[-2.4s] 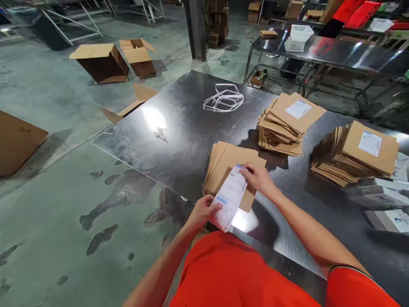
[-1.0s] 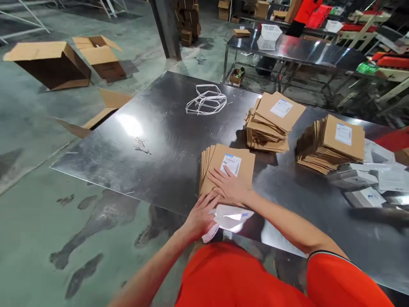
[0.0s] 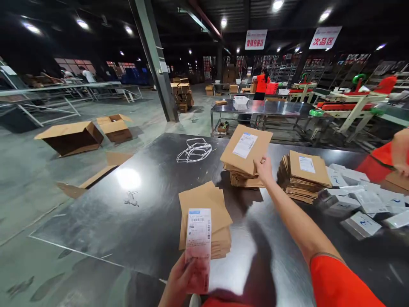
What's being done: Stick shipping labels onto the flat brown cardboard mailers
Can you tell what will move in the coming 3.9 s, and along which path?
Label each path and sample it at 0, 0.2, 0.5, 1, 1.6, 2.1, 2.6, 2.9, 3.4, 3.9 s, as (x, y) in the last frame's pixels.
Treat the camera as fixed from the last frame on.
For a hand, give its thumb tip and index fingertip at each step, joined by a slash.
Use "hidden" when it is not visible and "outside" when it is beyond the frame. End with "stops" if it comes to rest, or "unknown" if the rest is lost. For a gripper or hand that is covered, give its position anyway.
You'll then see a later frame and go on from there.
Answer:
strip of white shipping labels: (198, 249) (201, 252) (193, 247) (195, 270) (205, 271) (202, 259) (194, 279) (202, 272) (191, 247) (204, 244)
flat brown cardboard mailer: (210, 209) (210, 209) (207, 209) (203, 217) (203, 217) (203, 217) (203, 217) (203, 217) (236, 169) (251, 152)
left hand: (195, 254)/(196, 243) (199, 254)/(200, 246) (193, 245)/(194, 239) (190, 286)/(192, 263) (201, 257)/(197, 270) (201, 273)/(204, 276) (195, 268)/(198, 270) (197, 272)/(200, 273) (193, 252)/(196, 255) (201, 261)/(205, 265)
right hand: (254, 166)/(256, 163) (249, 159)/(256, 152) (218, 216)/(222, 207) (203, 240)/(203, 231) (207, 239)/(213, 245) (203, 211)/(205, 199) (195, 221)/(195, 205) (214, 223)/(216, 208) (248, 171)/(256, 164) (208, 220)/(204, 208)

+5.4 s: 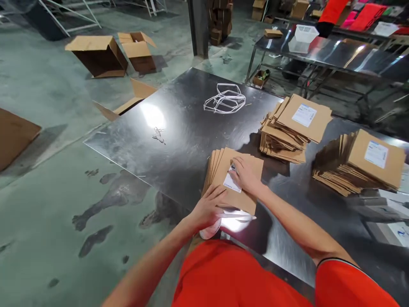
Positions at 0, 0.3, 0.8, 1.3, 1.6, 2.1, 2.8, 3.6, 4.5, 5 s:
strip of white shipping labels: (220, 221) (222, 223) (215, 206) (221, 210) (230, 211) (231, 218) (227, 230) hidden (218, 214) (220, 223)
flat brown cardboard mailer: (236, 179) (236, 179) (239, 184) (312, 109) (310, 115) stops
left hand: (220, 216)/(224, 219) (218, 218)/(219, 220) (216, 205)/(219, 205) (220, 209)/(221, 202) (226, 214)/(221, 221) (224, 209)/(219, 202) (226, 218)/(220, 226) unknown
right hand: (232, 170)/(234, 157) (226, 185)/(221, 172) (252, 194)/(259, 182) (330, 115)/(347, 107) (249, 200)/(238, 172) (235, 202)/(237, 214) (230, 222)/(229, 223) (233, 174)/(233, 163) (248, 191)/(252, 186) (260, 182)/(264, 177)

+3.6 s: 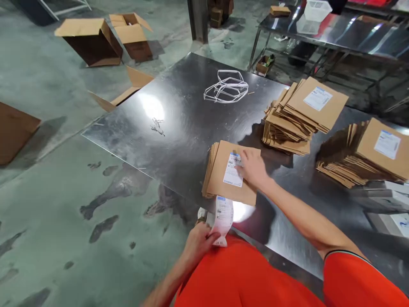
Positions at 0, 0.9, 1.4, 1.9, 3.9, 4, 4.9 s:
strip of white shipping labels: hidden (219, 204) (221, 213) (229, 210) hidden (230, 198) (233, 197)
flat brown cardboard mailer: (234, 172) (236, 172) (241, 164) (334, 102) (323, 100) (323, 100) hidden
flat brown cardboard mailer: hidden hidden hidden (237, 172) (237, 172) (239, 170) (321, 100)
right hand: (235, 165)/(235, 153) (250, 182)/(254, 177) (263, 173)/(267, 168) (309, 124)/(322, 104) (249, 159)/(256, 148) (254, 172)/(258, 169) (246, 181)/(239, 163)

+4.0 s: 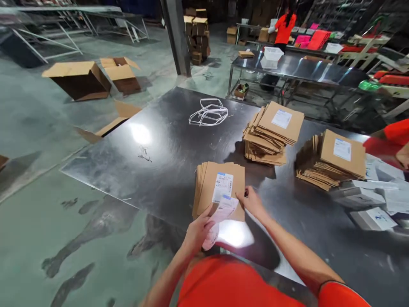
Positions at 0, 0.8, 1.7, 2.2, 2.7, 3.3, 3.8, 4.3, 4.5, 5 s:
strip of white shipping labels: (219, 219) (219, 217) (221, 217) (211, 235) (222, 225) (205, 217) (227, 224) (227, 231) (226, 216) (218, 242)
flat brown cardboard mailer: (224, 189) (281, 121) (281, 121) (281, 121) (281, 121) hidden hidden hidden hidden hidden
flat brown cardboard mailer: hidden (221, 189) (221, 189) (221, 189) (221, 189) (266, 133) (281, 122) stops
left hand: (214, 222)/(215, 227) (220, 225)/(220, 229) (222, 230)/(220, 227) (212, 250)/(212, 254) (211, 228)/(213, 236) (206, 223)/(208, 224) unknown
right hand: (239, 189)/(243, 186) (229, 200)/(221, 183) (225, 181)/(225, 174) (219, 181)/(217, 169) (229, 181)/(234, 172) (286, 138)/(287, 136) (229, 203)/(226, 197) (228, 210)/(232, 216) (225, 182)/(227, 181) (221, 184)/(221, 167)

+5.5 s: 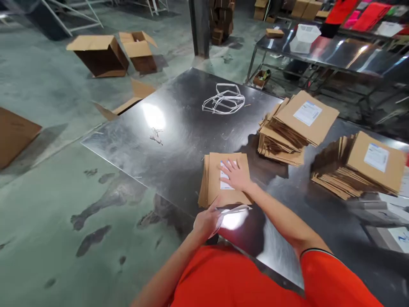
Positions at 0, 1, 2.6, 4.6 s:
strip of white shipping labels: (224, 217) (226, 226) (239, 231) (220, 229)
left hand: (217, 218)/(219, 223) (225, 224)/(224, 222) (226, 234)/(228, 231) (218, 236)/(212, 210)

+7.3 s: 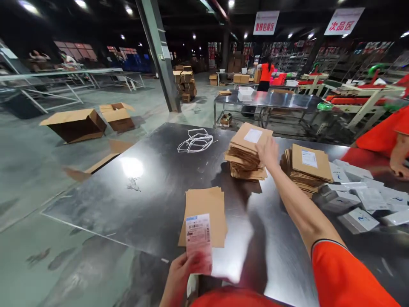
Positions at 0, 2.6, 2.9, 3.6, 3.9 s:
strip of white shipping labels: (199, 244) (190, 258) (196, 258) (213, 260) (213, 253)
flat brown cardboard mailer: (206, 213) (207, 212) (254, 132) (253, 138) (253, 138)
left hand: (198, 247)/(200, 250) (187, 251)/(189, 248) unknown
right hand: (245, 149)/(254, 138) (225, 215)/(225, 210) (268, 141)/(270, 139) (212, 227)/(214, 235) (211, 244)/(218, 249)

